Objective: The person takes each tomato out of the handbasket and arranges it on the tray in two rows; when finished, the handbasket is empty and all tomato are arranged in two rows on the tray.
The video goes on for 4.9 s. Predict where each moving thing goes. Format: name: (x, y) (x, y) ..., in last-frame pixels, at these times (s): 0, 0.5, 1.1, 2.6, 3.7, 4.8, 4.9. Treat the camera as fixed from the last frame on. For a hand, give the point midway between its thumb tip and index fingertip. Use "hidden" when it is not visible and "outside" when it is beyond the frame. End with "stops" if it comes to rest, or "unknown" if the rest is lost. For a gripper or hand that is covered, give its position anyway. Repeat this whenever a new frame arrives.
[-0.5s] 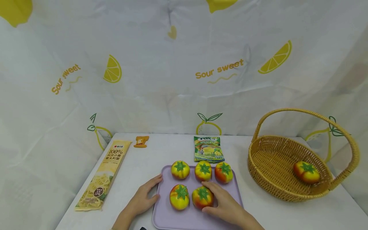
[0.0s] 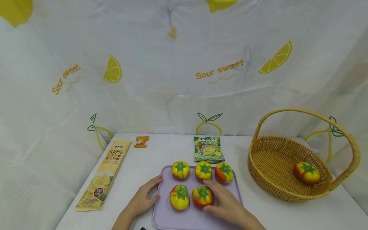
red and yellow tomato: (307, 172) (307, 172) (307, 172) (304, 170) (297, 170) (275, 166) (271, 170)
right hand: (208, 195) (228, 183) (277, 164) (306, 159) (300, 166) (277, 164) (272, 167)

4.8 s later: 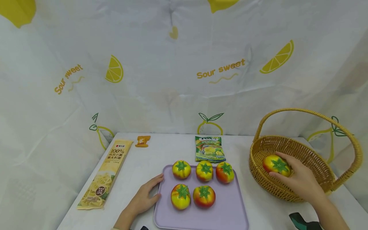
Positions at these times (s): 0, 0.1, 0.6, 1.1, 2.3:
red and yellow tomato: (277, 166) (272, 169) (250, 186) (233, 198) (229, 200)
right hand: (278, 164) (273, 166) (250, 183) (233, 194) (229, 197)

